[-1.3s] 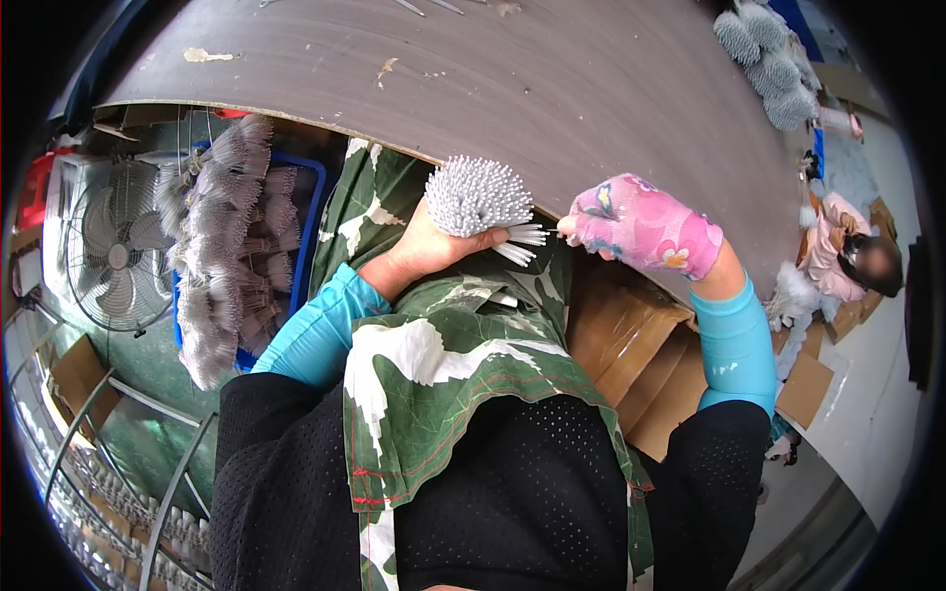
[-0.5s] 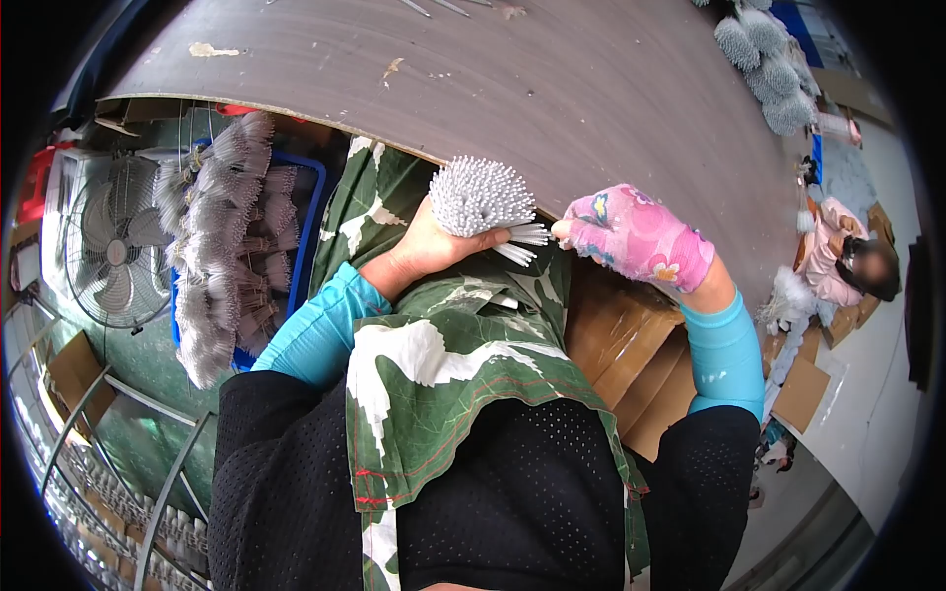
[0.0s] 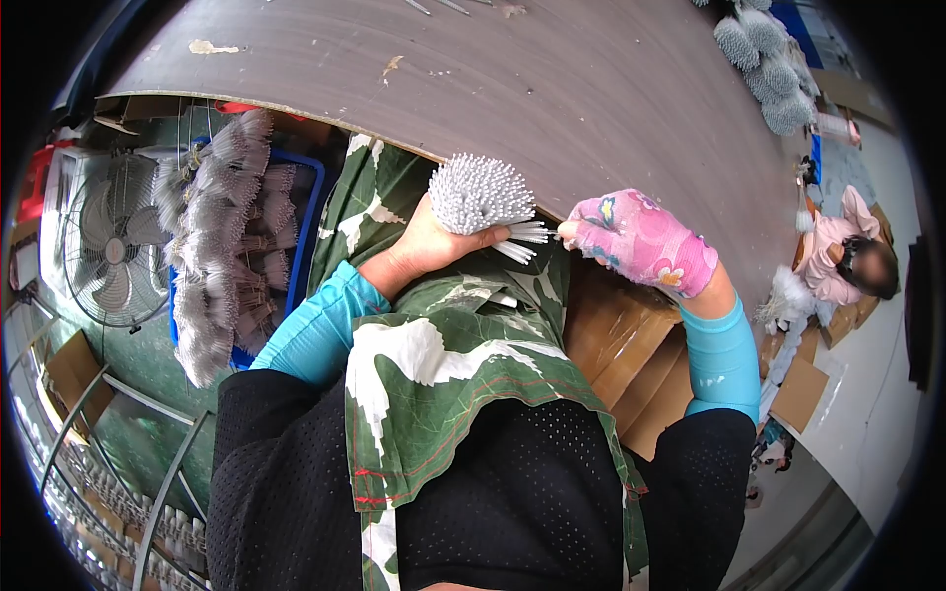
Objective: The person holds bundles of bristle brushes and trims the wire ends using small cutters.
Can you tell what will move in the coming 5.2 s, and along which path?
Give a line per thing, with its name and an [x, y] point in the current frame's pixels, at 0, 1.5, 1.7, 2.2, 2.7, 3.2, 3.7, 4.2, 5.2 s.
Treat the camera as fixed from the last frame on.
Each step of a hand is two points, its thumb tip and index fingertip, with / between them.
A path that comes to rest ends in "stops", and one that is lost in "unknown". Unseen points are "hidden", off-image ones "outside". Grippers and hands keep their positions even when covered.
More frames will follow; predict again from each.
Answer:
bundle of white bristle brushes: [482, 195] hidden [487, 196] [487, 196] [486, 196] [484, 198] [503, 205] [481, 202] [488, 203]
small blue-handled cutters: [556, 235] [556, 250] [558, 251] [556, 245] [554, 243] [553, 249] [541, 250] [521, 260] [535, 231]
right hand: [564, 229]/[591, 249] [564, 242]/[567, 262] [566, 244]/[570, 263] [564, 240]/[578, 254] [561, 242]/[576, 254] [535, 284]/[537, 203] [490, 251]/[522, 192] [496, 263]/[518, 192] [529, 252]/[556, 228]

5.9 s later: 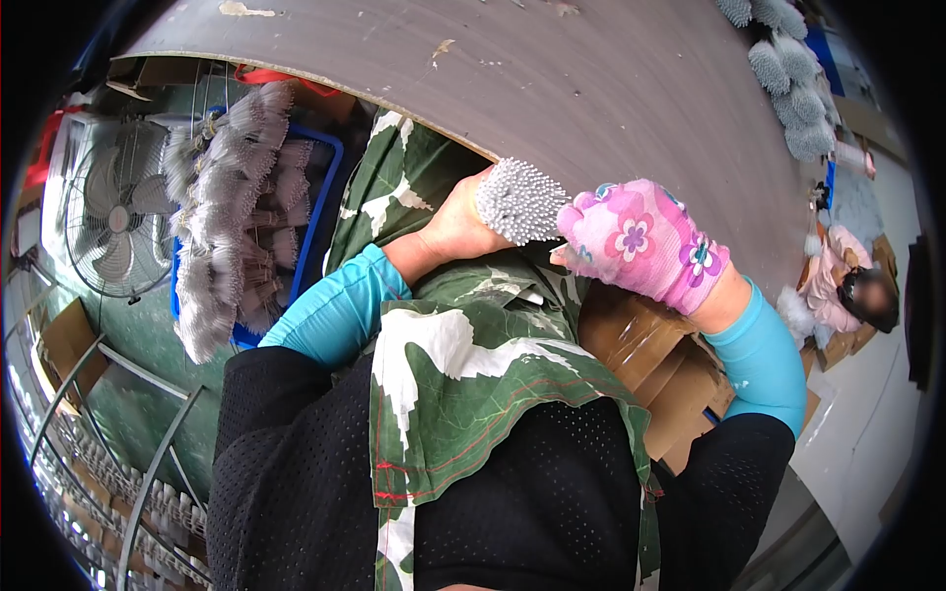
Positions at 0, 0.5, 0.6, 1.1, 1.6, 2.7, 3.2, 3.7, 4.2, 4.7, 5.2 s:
bundle of white bristle brushes: [520, 201] [523, 204] [525, 206] [525, 205] [525, 205] [533, 204] [551, 204] [549, 206] [583, 215] stops
small blue-handled cutters: hidden hidden hidden [581, 241] [563, 248] [593, 253] [608, 256] [609, 253] [794, 367] [644, 294] [615, 315]
single thin wire brush: hidden hidden hidden hidden hidden hidden hidden hidden [646, 308] [592, 238] [593, 243]
left hand: [529, 235]/[533, 186] [535, 237]/[534, 184] [535, 237]/[533, 183] [535, 237]/[536, 182] [535, 237]/[535, 184] [545, 238]/[541, 184] [568, 257]/[548, 179] [555, 261]/[550, 180] [497, 229]/[496, 175] [579, 247]/[597, 239] [582, 250]/[599, 244]
right hand: [562, 257]/[584, 229] [564, 264]/[579, 234] [565, 265]/[579, 233] [574, 262]/[599, 234] [555, 261]/[578, 237] [568, 268]/[572, 240] [578, 249]/[591, 238] [580, 239]/[590, 230] [755, 353]/[769, 326] [659, 252]/[625, 249] [606, 270]/[582, 299]

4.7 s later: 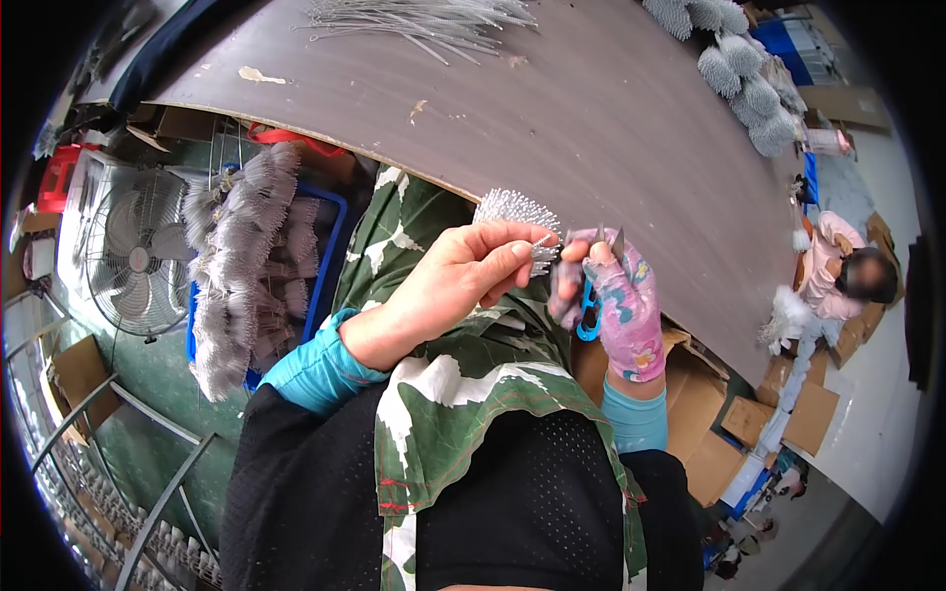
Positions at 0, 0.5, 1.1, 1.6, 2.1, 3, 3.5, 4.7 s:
bundle of white bristle brushes: [517, 213] [517, 213] [517, 213] [517, 213] [517, 213] [517, 213] [505, 221] [499, 237]
small blue-handled cutters: [597, 284] [573, 305] [573, 305] [568, 329] [595, 287] [586, 262] [544, 272] [539, 269]
left hand: [530, 250]/[549, 244] [534, 252]/[552, 249] [536, 256]/[555, 255] [535, 262]/[546, 261] [522, 248]/[534, 256] [433, 208]/[435, 210] [524, 285]/[522, 224] [506, 262]/[502, 225]
right hand: [603, 244]/[575, 249] [558, 267]/[542, 296] [558, 267]/[542, 297] [562, 274]/[548, 288] [620, 244]/[590, 241] [562, 265]/[558, 238] [522, 269]/[535, 232] [545, 254]/[531, 281]

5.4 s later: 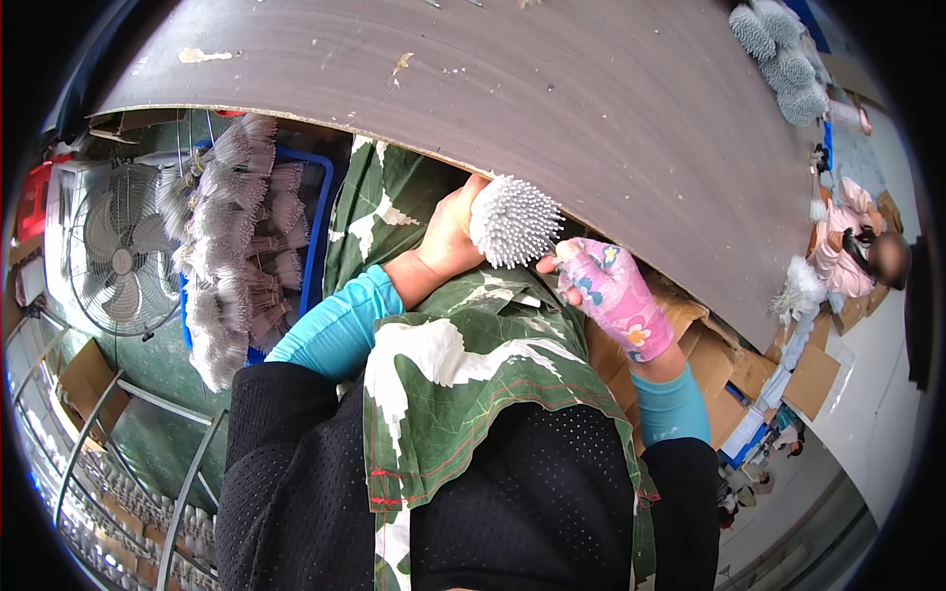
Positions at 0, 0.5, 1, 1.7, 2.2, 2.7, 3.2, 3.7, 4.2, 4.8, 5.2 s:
bundle of white bristle brushes: [516, 222] [508, 219] [498, 216] [500, 216] [500, 217] [501, 216] [501, 219] [498, 219] [524, 221] [497, 214] [498, 211]
small blue-handled cutters: [559, 263] [554, 264] [540, 266] [535, 267] [538, 268] [539, 266] [542, 259] [570, 238] [576, 224] [594, 231] [603, 252]
left hand: [512, 221]/[495, 183] [515, 229]/[511, 190] [512, 226]/[523, 200] [511, 229]/[526, 200] [516, 234]/[524, 197] [516, 233]/[521, 195] [517, 233]/[516, 189] [518, 228]/[527, 199] [526, 257]/[547, 210] [509, 227]/[517, 203] [505, 223]/[512, 202]
right hand: [562, 245]/[546, 272] [568, 256]/[545, 280] [554, 257]/[529, 278] [545, 259]/[537, 279] [553, 272]/[558, 285] [556, 265]/[551, 279] [548, 260]/[577, 271] [582, 237]/[570, 253] [514, 251]/[558, 176] [552, 244]/[573, 186] [631, 212]/[574, 231]

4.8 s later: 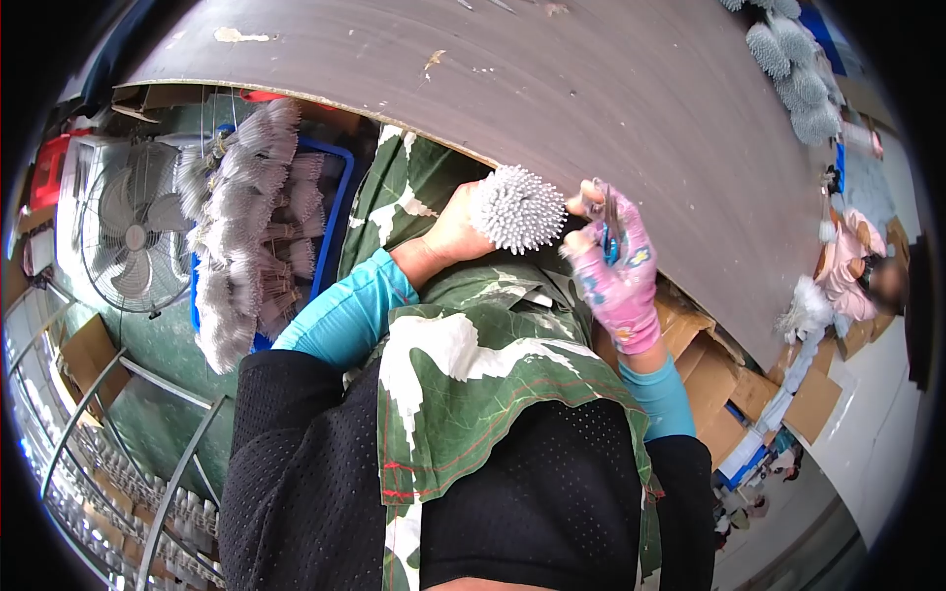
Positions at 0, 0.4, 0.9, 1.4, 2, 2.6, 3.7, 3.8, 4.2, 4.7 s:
small blue-handled cutters: [609, 230] [618, 250] [557, 249] [548, 242] [553, 245] [546, 259] [541, 258] [545, 258] [547, 249] hidden
left hand: [527, 226]/[536, 203] [522, 223]/[530, 202] [523, 224]/[532, 195] [530, 219]/[538, 197] [529, 230]/[533, 191] [527, 220]/[525, 183] [525, 216]/[521, 178] stops
right hand: [568, 241]/[591, 186] [646, 212]/[591, 229] [572, 242]/[566, 267] [555, 242]/[566, 255] [557, 241]/[571, 248] [551, 253]/[558, 277] [549, 257]/[553, 276] [553, 253]/[556, 271] [556, 246]/[570, 256] [549, 241]/[584, 258]

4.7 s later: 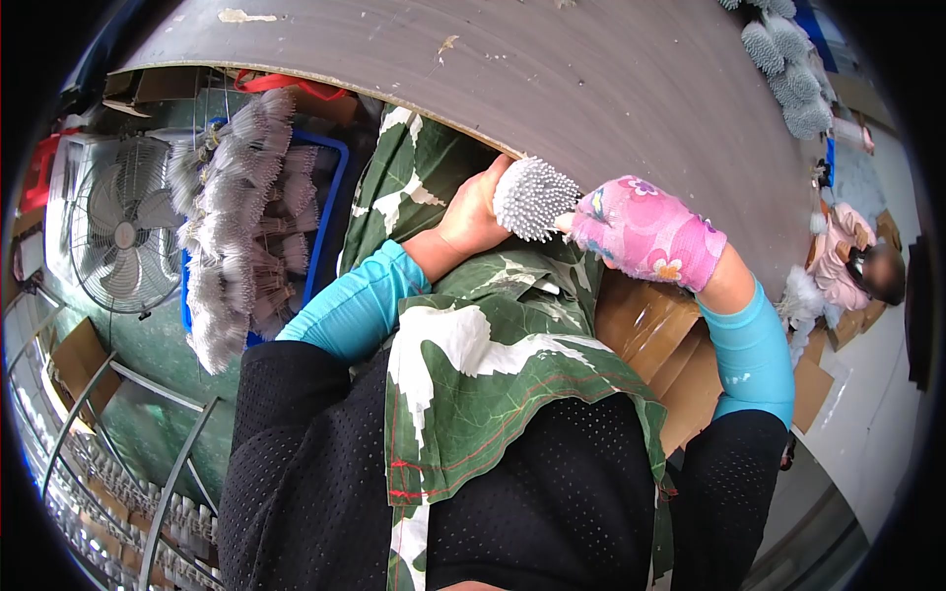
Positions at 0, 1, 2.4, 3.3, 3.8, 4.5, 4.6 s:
small blue-handled cutters: hidden hidden [569, 242] [564, 268] [556, 255] [611, 217] [617, 210]
left hand: [534, 208]/[525, 165] [533, 207]/[523, 169] [536, 213]/[539, 177] [544, 215]/[531, 181] [542, 214]/[527, 180] [536, 217]/[544, 179] [536, 217]/[545, 183]
right hand: [564, 226]/[596, 243] [554, 222]/[591, 225] [588, 233]/[581, 261] [587, 258]/[545, 278] [568, 251]/[541, 274] [618, 220]/[598, 226] [600, 220]/[592, 209]

